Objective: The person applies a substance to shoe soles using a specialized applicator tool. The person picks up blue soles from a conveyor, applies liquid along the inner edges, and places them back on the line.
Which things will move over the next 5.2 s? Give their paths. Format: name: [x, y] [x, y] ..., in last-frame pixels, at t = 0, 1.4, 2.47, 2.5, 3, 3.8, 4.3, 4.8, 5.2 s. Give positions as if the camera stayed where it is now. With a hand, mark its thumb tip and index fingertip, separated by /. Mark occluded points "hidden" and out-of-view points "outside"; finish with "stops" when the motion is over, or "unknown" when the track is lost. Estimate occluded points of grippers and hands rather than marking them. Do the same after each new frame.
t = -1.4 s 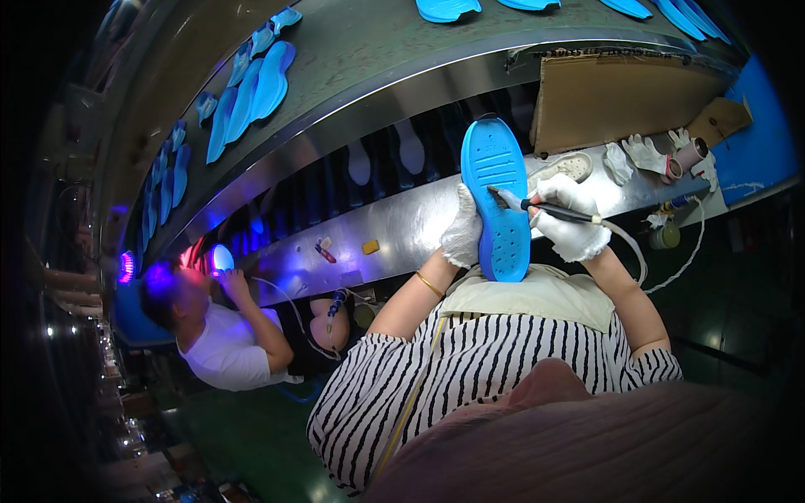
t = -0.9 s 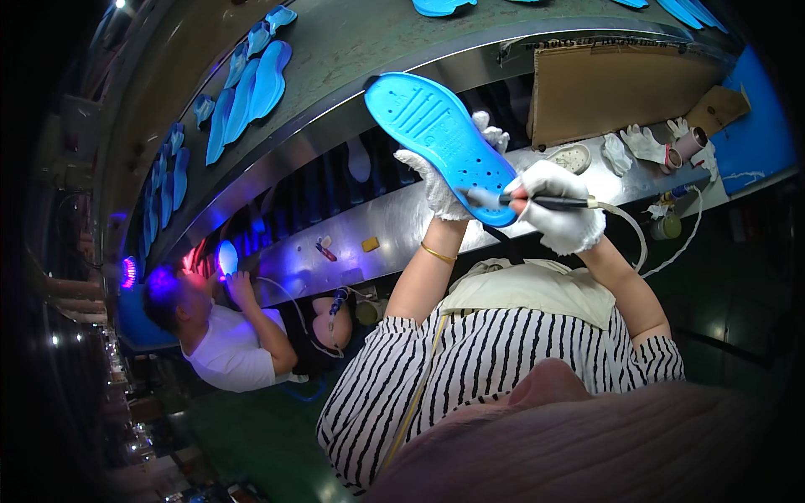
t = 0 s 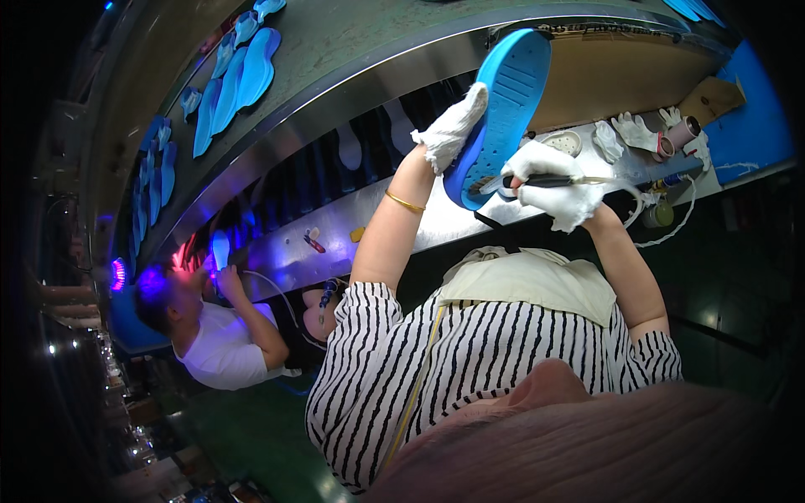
black applicator brush with hose: [538, 181] [575, 140] [540, 203] [539, 209] [571, 169] [551, 187] [554, 178] [567, 166] [579, 163]
blue shoe sole: [499, 118] [504, 169] [491, 135] [489, 134] [515, 115] [492, 84] [512, 88] [536, 133] [534, 145]
left hand: [479, 89]/[509, 104] [476, 137]/[517, 139] [439, 109]/[497, 102] [440, 107]/[496, 101] [459, 114]/[530, 105] [438, 97]/[504, 80] [450, 76]/[522, 77] [507, 92]/[535, 116] [518, 101]/[536, 125]
right hand: [522, 194]/[519, 186] [553, 139]/[560, 126] [532, 200]/[530, 188] [531, 204]/[530, 192] [553, 174]/[556, 165] [536, 194]/[536, 185] [541, 190]/[543, 179] [546, 185]/[543, 176] [566, 184]/[565, 174]

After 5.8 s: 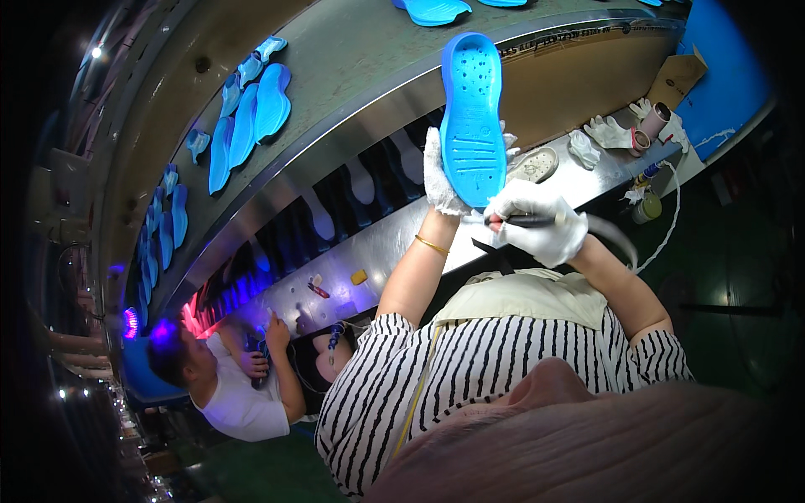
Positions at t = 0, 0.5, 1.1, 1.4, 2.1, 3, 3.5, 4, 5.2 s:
black applicator brush with hose: [518, 220] [518, 198] [529, 102] [539, 169] [548, 178] [526, 189] [530, 190] [531, 178] [493, 180]
blue shoe sole: [473, 122] [476, 133] [484, 145] [461, 135] [340, 49] stops
blue shoe sole: [220, 155] [220, 155] [220, 155] [220, 155] [220, 155] [193, 198] [203, 205] stops
blue shoe sole: [243, 128] [243, 128] [243, 128] [243, 128] [243, 128] [243, 128] [224, 141] [263, 115] [469, 209]
left hand: [428, 127]/[488, 114] [435, 146]/[487, 126] [431, 149]/[493, 135] [411, 145]/[471, 127] [395, 83]/[392, 57] [227, 178]/[206, 181] [252, 154]/[244, 151] [254, 139]/[250, 133] [399, 179]/[449, 154]
right hand: [506, 228]/[504, 224] [495, 200]/[494, 192] [517, 111]/[520, 102] [519, 172]/[516, 166] [534, 177]/[531, 169] [513, 195]/[511, 185] [517, 196]/[516, 186] [523, 182]/[521, 168] [469, 191]/[471, 174]

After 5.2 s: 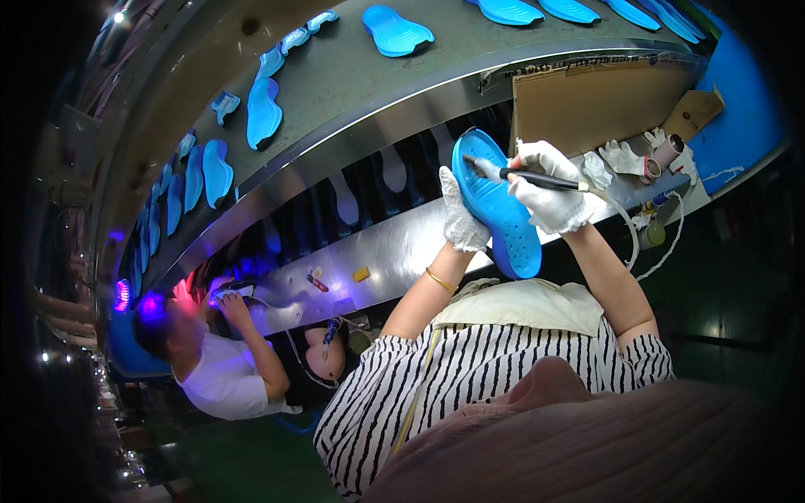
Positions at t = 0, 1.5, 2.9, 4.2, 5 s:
black applicator brush with hose: [531, 177] [518, 235] [543, 200] [535, 222] [558, 195]
blue shoe sole: [498, 205] [417, 168] [474, 170] [497, 200] [483, 181]
left hand: [435, 166]/[483, 150] [363, 189]/[441, 133] [458, 128]/[483, 142] [455, 168]/[504, 162] [432, 174]/[502, 162]
right hand: [507, 185]/[511, 169] [503, 247]/[505, 234] [529, 215]/[526, 207] [520, 226]/[518, 212] [537, 199]/[538, 191]

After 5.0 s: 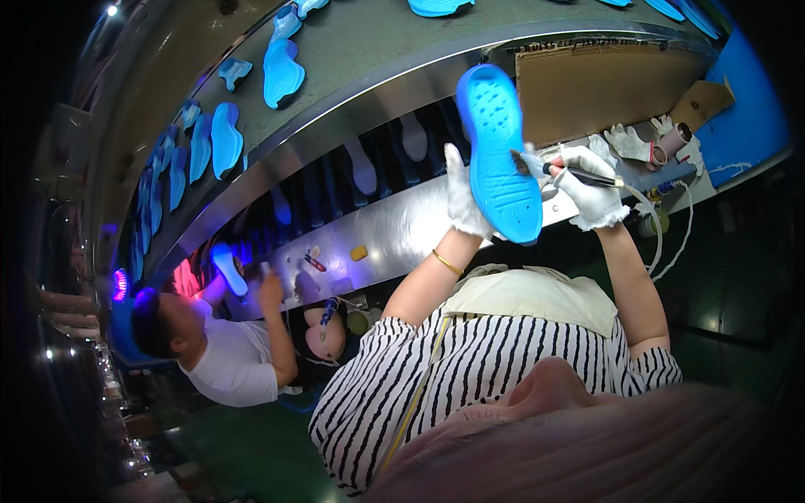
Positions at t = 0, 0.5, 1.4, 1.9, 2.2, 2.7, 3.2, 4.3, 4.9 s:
black applicator brush with hose: [572, 172] [542, 199] [535, 209] [526, 190] [530, 188] [560, 176] [526, 185] [542, 176] [561, 174]
blue shoe sole: [499, 155] [487, 122] [467, 106] [511, 139] [515, 154] [505, 142] [474, 130] [474, 142] [365, 25]
left hand: [446, 146]/[516, 138] [430, 140]/[497, 113] [413, 113]/[487, 95] [471, 108]/[503, 123] [490, 119]/[511, 136] [462, 112]/[502, 126] [429, 128]/[494, 113] [435, 138]/[493, 135] [348, 43]/[412, 24]
right hand: [552, 175]/[552, 168] [524, 202]/[526, 193] [519, 218]/[521, 208] [515, 208]/[509, 197] [522, 205]/[517, 193] [542, 194]/[537, 181] [500, 198]/[503, 189] [522, 179]/[522, 167] [549, 176]/[543, 164]

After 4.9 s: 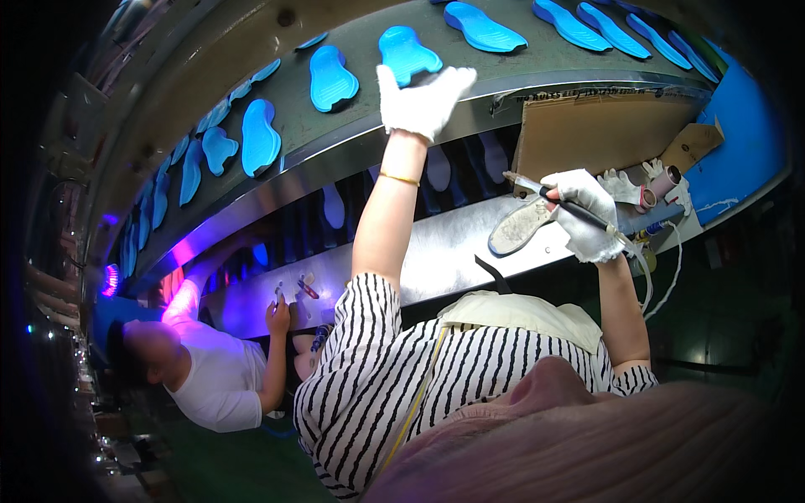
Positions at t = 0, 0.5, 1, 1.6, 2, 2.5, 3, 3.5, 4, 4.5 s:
black applicator brush with hose: [566, 204] [559, 208] [556, 205] [554, 189] [534, 210] [534, 251] [518, 261] [530, 243] stops
blue shoe sole: [332, 78] [337, 75] [384, 205] [514, 235] [505, 230] [488, 242] [463, 199] [441, 179] [501, 182] [491, 196]
left hand: [388, 73]/[444, 64] [347, 111]/[341, 102] [256, 161]/[294, 190] [448, 191]/[513, 177] [449, 190]/[490, 178] [432, 200]/[489, 197] [418, 202]/[490, 180] [386, 200]/[467, 152] [475, 164]/[508, 166] [496, 159]/[501, 173]
right hand: [555, 206]/[552, 194] [549, 211]/[550, 199] [541, 206]/[545, 194] [531, 188]/[539, 175] [516, 216]/[522, 198] [517, 254]/[519, 241] [507, 261]/[512, 251] [517, 253]/[520, 244] stops

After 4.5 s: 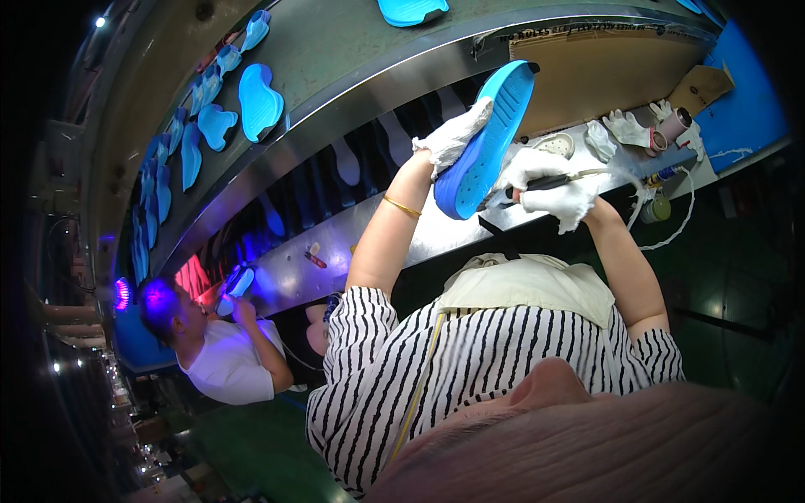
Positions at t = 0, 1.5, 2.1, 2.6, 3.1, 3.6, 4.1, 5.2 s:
black applicator brush with hose: [538, 185] [533, 193] [537, 200] [530, 213] [531, 200] [530, 213] [511, 195] [510, 220]
blue shoe sole: [485, 140] [480, 159] [464, 152] [468, 115] [449, 102] [447, 94] [503, 136] [469, 110]
left hand: [490, 102]/[498, 116] [432, 137]/[489, 123] [403, 126]/[471, 110] [414, 131]/[484, 103] [392, 130]/[464, 90] [385, 108]/[460, 82] [462, 104]/[492, 122] [417, 112]/[489, 100]
right hand: [524, 200]/[520, 193] [512, 202]/[513, 187] [518, 210]/[516, 201] [519, 212]/[519, 204] [517, 207]/[518, 199] [510, 224]/[510, 213] [503, 212]/[497, 199] [492, 222]/[495, 213]

